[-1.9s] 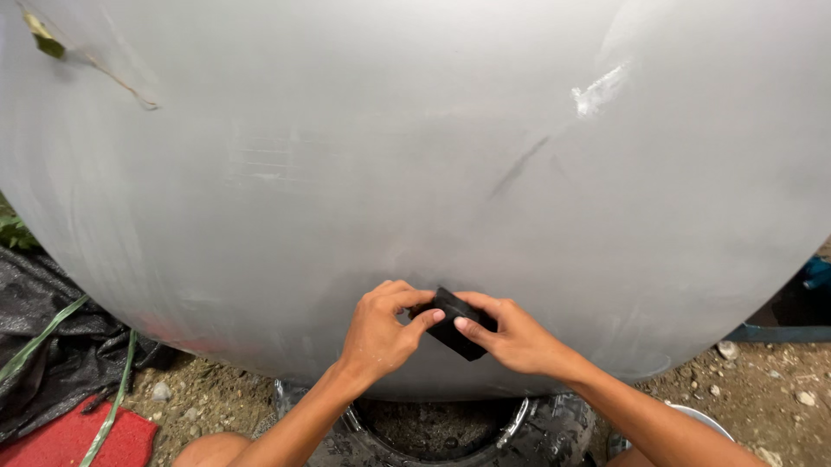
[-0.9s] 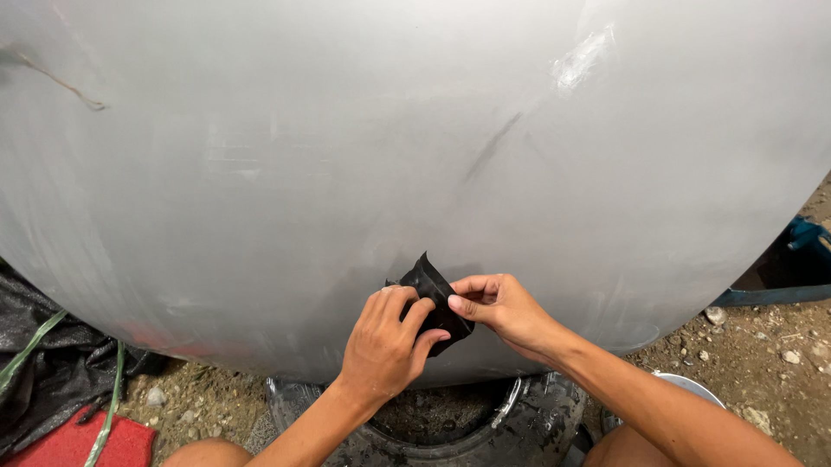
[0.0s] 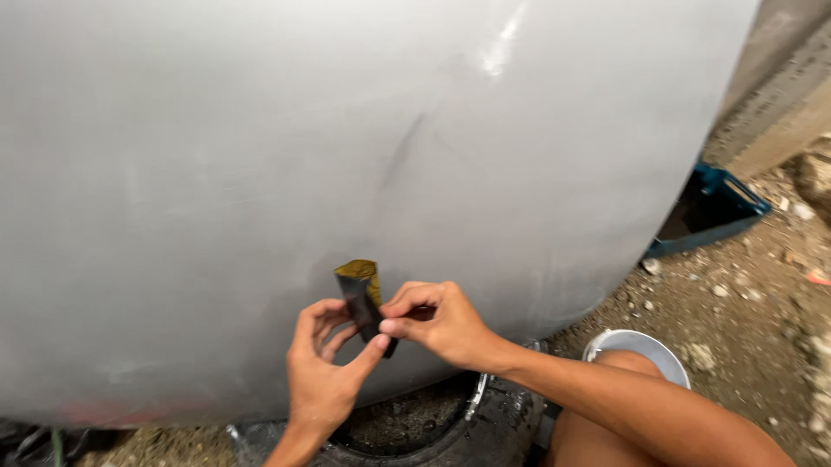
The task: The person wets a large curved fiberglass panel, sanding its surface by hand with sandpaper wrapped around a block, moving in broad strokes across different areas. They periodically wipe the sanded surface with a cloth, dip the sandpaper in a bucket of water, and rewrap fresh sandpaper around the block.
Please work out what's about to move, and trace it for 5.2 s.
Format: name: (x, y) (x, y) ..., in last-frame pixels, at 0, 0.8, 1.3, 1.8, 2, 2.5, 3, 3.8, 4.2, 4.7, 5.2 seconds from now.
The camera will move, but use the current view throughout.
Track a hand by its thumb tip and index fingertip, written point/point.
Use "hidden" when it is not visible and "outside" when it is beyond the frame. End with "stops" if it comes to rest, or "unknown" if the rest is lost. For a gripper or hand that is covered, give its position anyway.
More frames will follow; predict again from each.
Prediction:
sanding block wrapped in sandpaper: (365, 305) (382, 388) (398, 369) (381, 264) (418, 182) (473, 119) (406, 180) (435, 128) (522, 45) (516, 29) (413, 310)
left hand: (381, 339)/(347, 306) (363, 358)/(371, 373) (364, 331)/(398, 346) (350, 311)/(315, 249) (352, 317)/(318, 258) (354, 321)/(320, 260) (355, 316)/(321, 254) (362, 302)/(328, 242) (345, 288)/(328, 231) (338, 280)/(285, 218) (326, 265)/(280, 217)
right hand: (387, 323)/(384, 319) (398, 384)/(368, 361) (418, 387)/(385, 330) (398, 289)/(387, 249) (438, 220)/(441, 177) (451, 147)/(466, 98) (418, 196)/(409, 151) (444, 158)/(453, 138) (512, 59)/(542, 59) (497, 51)/(525, 40) (429, 319)/(408, 297)

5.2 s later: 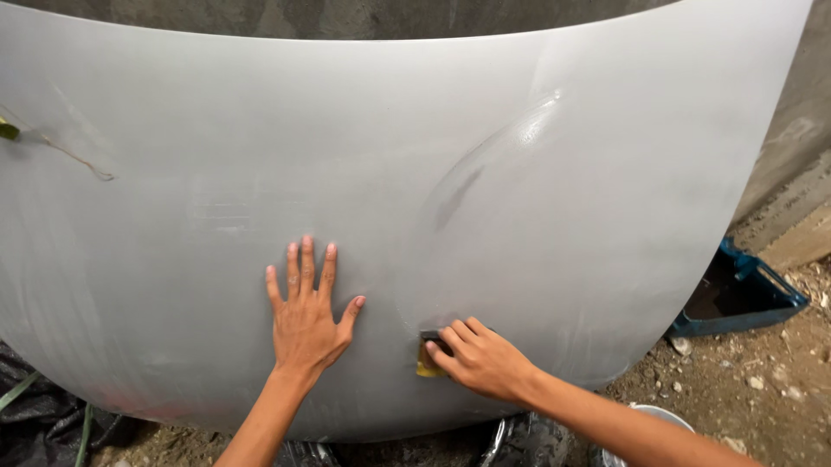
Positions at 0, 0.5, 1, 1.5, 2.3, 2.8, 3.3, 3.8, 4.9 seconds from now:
sanding block wrapped in sandpaper: (434, 354) (452, 406) (451, 405) (443, 404) (444, 399) (450, 390) (633, 136) (289, 284) (380, 408)
left hand: (360, 297)/(327, 246) (515, 235)/(485, 168) (450, 305)/(450, 248) (466, 246)/(467, 186) (453, 264)/(453, 205) (341, 206)/(319, 153) (200, 284)/(152, 250) (204, 286)/(158, 251) (194, 282)/(145, 252)
right hand: (449, 366)/(431, 340) (465, 434)/(461, 396) (462, 430)/(462, 393) (455, 427)/(453, 389) (454, 420)/(452, 382) (458, 410)/(457, 371) (620, 132)/(654, 121) (306, 281)/(294, 253) (381, 406)/(369, 387)

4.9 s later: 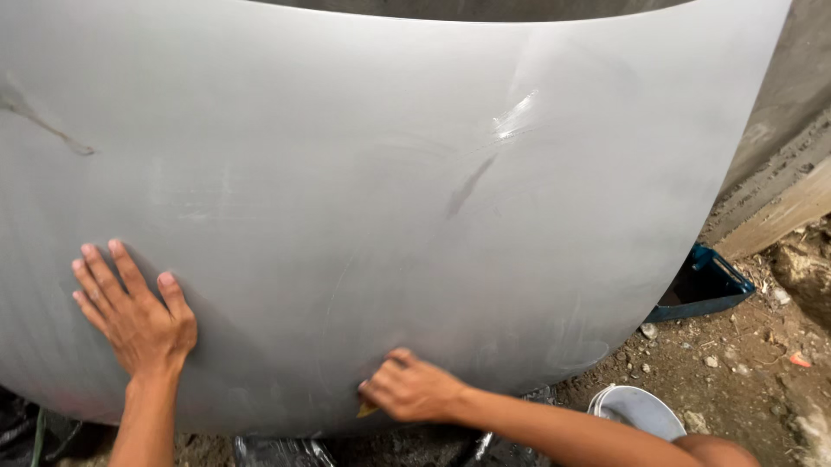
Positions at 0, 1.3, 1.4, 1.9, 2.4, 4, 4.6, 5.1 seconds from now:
sanding block wrapped in sandpaper: (370, 400) (600, 344) (604, 333) (367, 331) (637, 202) hidden (756, 232) (644, 18)
wet pale gray cloth: hidden hidden hidden (613, 428) (613, 428) hidden (724, 225) outside
left hand: (167, 274)/(109, 242) (100, 275)/(64, 270) (101, 270)/(46, 245) (142, 276)/(88, 245) (153, 271)/(96, 241) (350, 277)/(330, 232) (357, 276)/(330, 226) (319, 296)/(275, 239)
right hand: (370, 397)/(358, 379) (598, 327)/(627, 338) (593, 321)/(621, 332) (383, 333)/(371, 305) (629, 204)/(656, 185) (589, 397)/(600, 395) (740, 222)/(753, 201) (620, 21)/(648, 2)

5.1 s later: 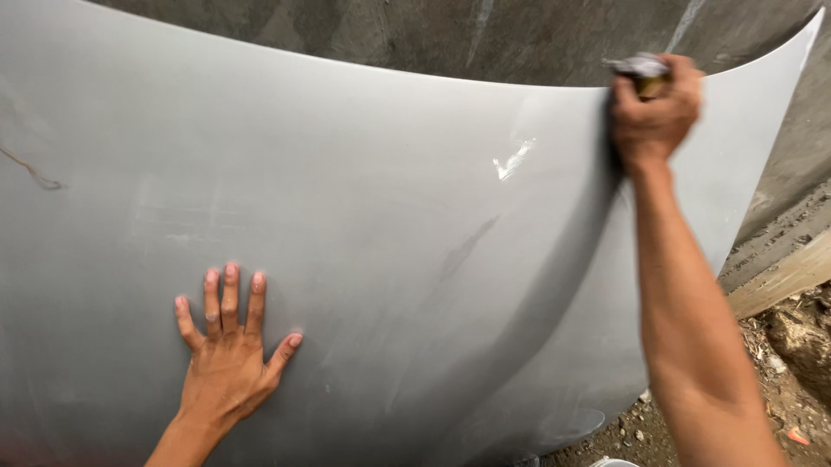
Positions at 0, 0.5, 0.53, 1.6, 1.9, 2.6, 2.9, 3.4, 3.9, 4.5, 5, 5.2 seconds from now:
sanding block wrapped in sandpaper: (648, 84) (309, 88) (280, 92) (525, 146) (580, 158) (390, 234) (294, 273) (419, 427) outside (418, 466) (426, 466) outside
wet pale gray cloth: (639, 69) (302, 77) (276, 81) (388, 86) (594, 151) (381, 165) (285, 288) (416, 440) outside outside stops
left hand: (297, 340)/(256, 276) (266, 319)/(218, 265) (254, 317)/(201, 264) (78, 321)/outside (112, 307)/(38, 294) (137, 304)/(63, 285) (181, 297)/(112, 270) (337, 333)/(320, 277) (471, 275)/(471, 211) (430, 323)/(431, 257) (428, 329)/(432, 264) (460, 286)/(459, 227)
right hand: (624, 85)/(652, 69) (293, 90)/(308, 65) (269, 96)/(283, 69) (416, 101)/(407, 74) (575, 157)/(591, 139) (408, 170)/(398, 154) (298, 283)/(295, 280) (426, 455)/(415, 428) outside outside/(409, 446) stops

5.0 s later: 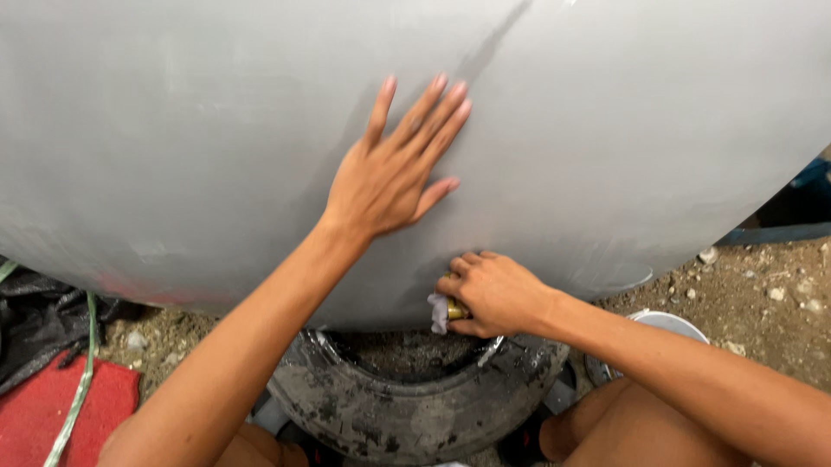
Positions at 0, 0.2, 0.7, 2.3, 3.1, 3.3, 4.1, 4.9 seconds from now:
sanding block wrapped in sandpaper: (456, 307) (456, 311) (456, 313) hidden (506, 255) (470, 288) (484, 268) (508, 244)
wet pale gray cloth: (439, 311) (438, 315) (438, 317) outside (452, 275) (451, 281) (462, 271) (486, 247)
left hand: (457, 182)/(462, 105) (494, 130)/(496, 51) (455, 166)/(475, 99) (397, 228)/(421, 173) (266, 161)/(214, 102) (264, 152)/(203, 99) (303, 104)/(234, 58) (321, 76)/(256, 24)
right hand: (454, 326)/(446, 290) (455, 330)/(445, 294) (456, 335)/(443, 295) outside (475, 288)/(447, 283) (477, 304)/(455, 276) (475, 286)/(460, 255) (498, 260)/(485, 228)

